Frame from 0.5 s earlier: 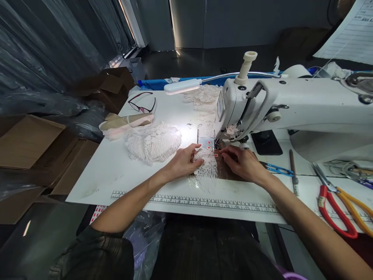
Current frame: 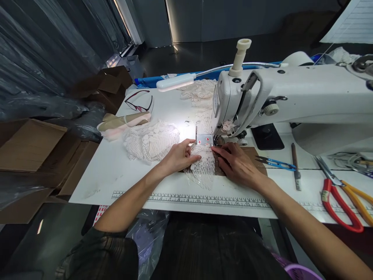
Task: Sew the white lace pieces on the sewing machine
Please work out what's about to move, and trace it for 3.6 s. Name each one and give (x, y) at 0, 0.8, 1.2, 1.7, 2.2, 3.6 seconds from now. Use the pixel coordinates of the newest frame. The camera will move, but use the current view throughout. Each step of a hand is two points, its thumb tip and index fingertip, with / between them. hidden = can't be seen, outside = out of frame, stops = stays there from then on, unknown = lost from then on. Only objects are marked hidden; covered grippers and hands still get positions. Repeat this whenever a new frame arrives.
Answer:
left hand: (202, 158)/(197, 143) (202, 158)/(196, 143) (200, 157)/(197, 142) (210, 165)/(210, 153) (212, 155)/(213, 146) (212, 154)/(213, 147)
right hand: (220, 160)/(211, 150) (222, 170)/(210, 164) (221, 170)/(210, 164) (222, 170)/(210, 165) (222, 162)/(212, 157) (222, 163)/(213, 156)

